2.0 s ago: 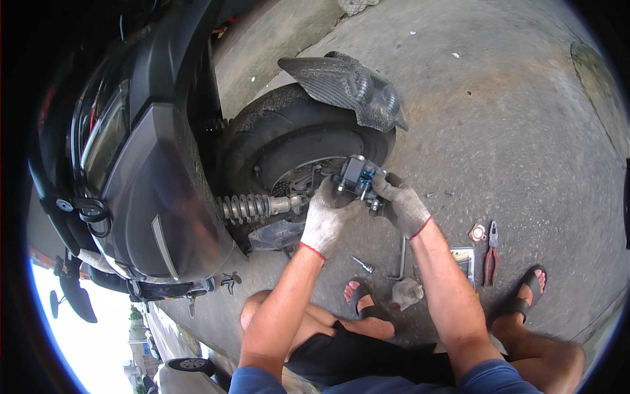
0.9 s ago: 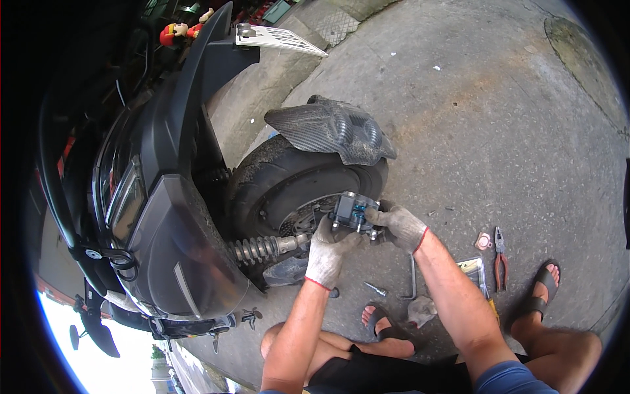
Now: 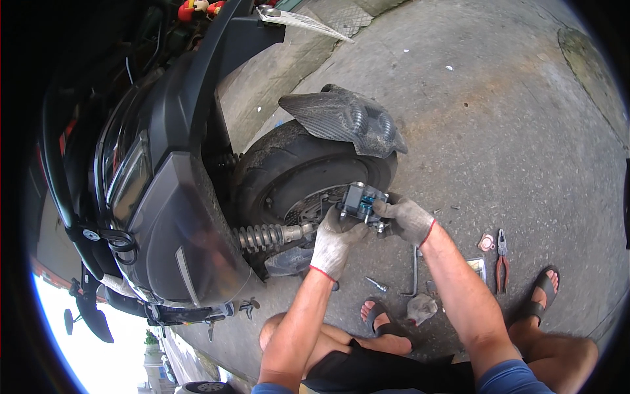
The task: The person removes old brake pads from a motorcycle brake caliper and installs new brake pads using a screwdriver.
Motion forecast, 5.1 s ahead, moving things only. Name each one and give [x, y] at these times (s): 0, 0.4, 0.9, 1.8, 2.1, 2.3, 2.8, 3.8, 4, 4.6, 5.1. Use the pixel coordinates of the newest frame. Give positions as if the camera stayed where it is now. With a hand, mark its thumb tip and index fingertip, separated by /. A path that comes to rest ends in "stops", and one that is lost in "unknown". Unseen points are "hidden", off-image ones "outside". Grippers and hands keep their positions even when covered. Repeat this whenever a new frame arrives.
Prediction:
black brake caliper with blue pads: [363, 204] [362, 203] [363, 203] [359, 203] [359, 203] [360, 203] [360, 203] [358, 202] [358, 202] [362, 216] [365, 219]
silver pad retaining pin: [366, 219] [366, 217] [366, 217] [362, 221] [362, 220] [362, 220] [362, 220] [362, 219] [362, 219] [364, 233] [367, 238]
left hand: [365, 225]/[355, 205] [365, 225]/[354, 206] [364, 223]/[353, 207] [362, 230]/[350, 206] [361, 228]/[349, 208] [362, 227]/[351, 209] [361, 227]/[353, 216] [362, 226]/[353, 216] [363, 226]/[354, 216] [364, 243]/[355, 217] [364, 246]/[353, 217]
right hand: [372, 202]/[369, 202] [371, 201]/[369, 201] [371, 201]/[369, 202] [367, 203]/[369, 204] [367, 202]/[368, 203] [368, 201]/[368, 203] [367, 203]/[369, 201] [366, 202]/[368, 199] [367, 201]/[368, 201] [371, 222]/[375, 206] [379, 232]/[379, 198]

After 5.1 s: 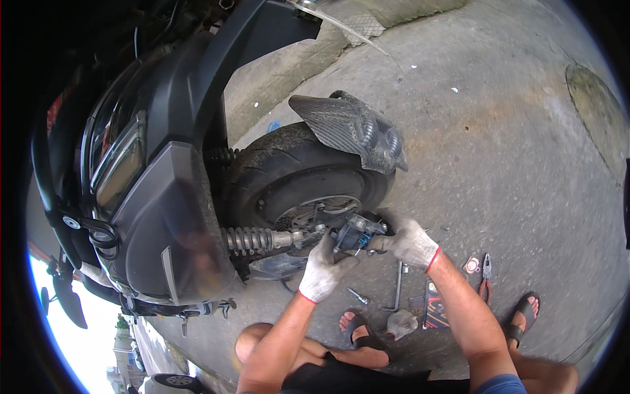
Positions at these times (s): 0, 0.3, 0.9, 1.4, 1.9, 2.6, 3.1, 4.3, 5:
left hand: [354, 259]/[346, 229] [352, 262]/[343, 232] [348, 267]/[347, 235] [350, 262]/[346, 235] [348, 263]/[346, 234] [343, 256]/[335, 229] [347, 258]/[355, 261] [341, 257]/[345, 253] [345, 251]/[350, 264]

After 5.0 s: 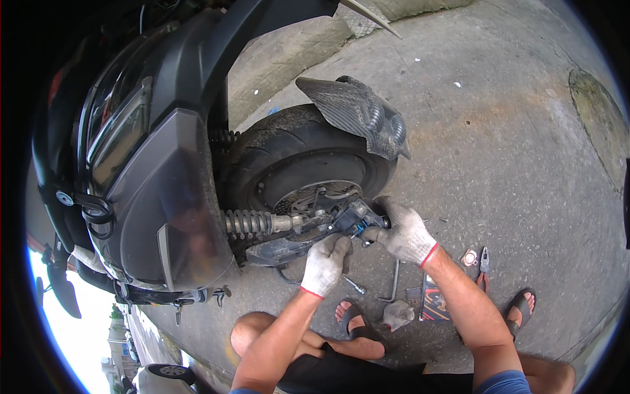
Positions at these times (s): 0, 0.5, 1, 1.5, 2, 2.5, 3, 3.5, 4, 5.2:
black brake caliper with blue pads: [357, 219] [358, 217] [360, 216] [364, 217] stops
left hand: [346, 238]/[350, 251] [351, 240]/[353, 249] [352, 234]/[355, 248] [355, 236]/[358, 251] [355, 236]/[356, 251] [357, 235]/[358, 250] [352, 234]/[361, 249] [352, 229]/[359, 243] [354, 234]/[353, 238] [358, 237]/[358, 240]

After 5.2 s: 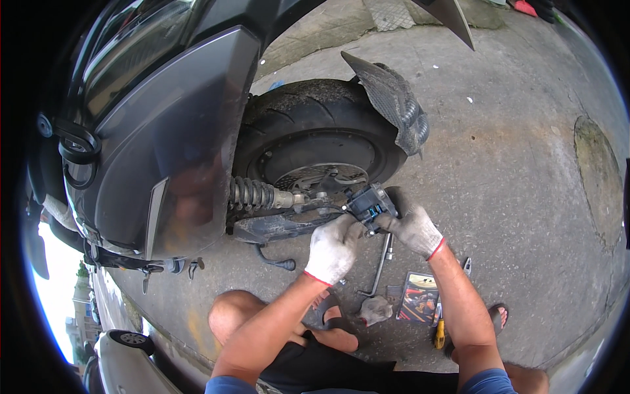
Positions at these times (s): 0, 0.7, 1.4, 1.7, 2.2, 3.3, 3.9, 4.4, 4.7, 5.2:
left hand: [358, 227]/[357, 229] [359, 227]/[358, 232] [355, 223]/[357, 235] [356, 221]/[357, 235] [357, 225]/[355, 230] [364, 225]/[361, 231] [365, 223]/[363, 236] [362, 225]/[367, 244] stops

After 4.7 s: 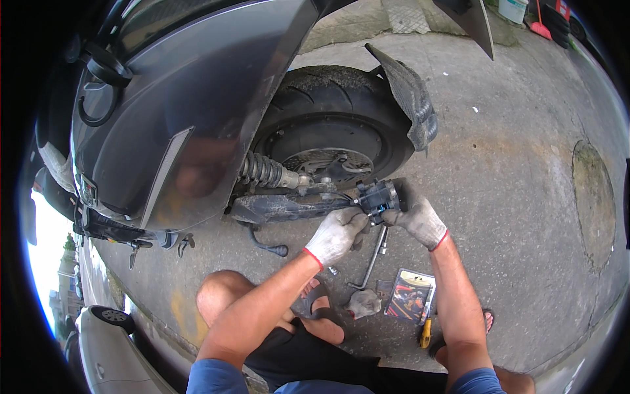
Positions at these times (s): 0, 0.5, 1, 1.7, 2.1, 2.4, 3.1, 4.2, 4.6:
black brake caliper with blue pads: [378, 199] [379, 198] [382, 195] [387, 183] [384, 183] [381, 187] [376, 187] stops
silver pad retaining pin: [371, 215] [371, 214] hidden hidden hidden hidden [371, 199] [366, 202] hidden
left hand: [366, 216]/[366, 230] [365, 214]/[368, 231] [366, 214]/[363, 213] [377, 198]/[369, 207] [372, 201]/[368, 211] [371, 203]/[368, 214] [364, 203]/[364, 218] stops
right hand: [383, 215]/[387, 186] [384, 215]/[390, 183] [386, 209]/[389, 186] [394, 201]/[386, 180] [395, 199]/[387, 177] [399, 194]/[385, 171] [395, 184]/[382, 170] [397, 190]/[381, 173] [390, 197]/[380, 173]

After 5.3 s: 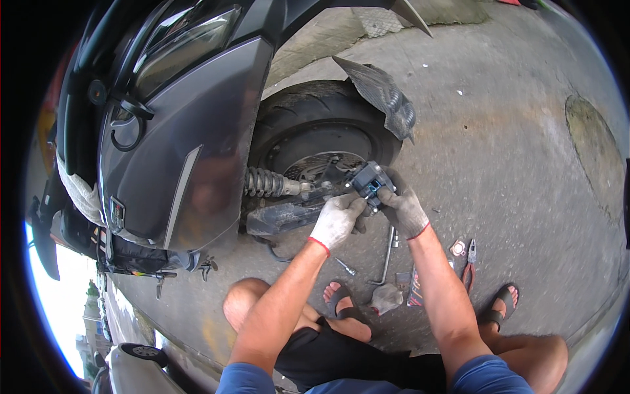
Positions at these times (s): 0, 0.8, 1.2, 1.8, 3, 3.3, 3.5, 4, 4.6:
left hand: [363, 199]/[368, 213] [365, 199]/[371, 213] [367, 202]/[362, 204] [366, 201]/[364, 206] [362, 204]/[359, 203] [363, 205]/[361, 207] [362, 205]/[362, 207] [360, 205]/[361, 212] [355, 202]/[356, 213]

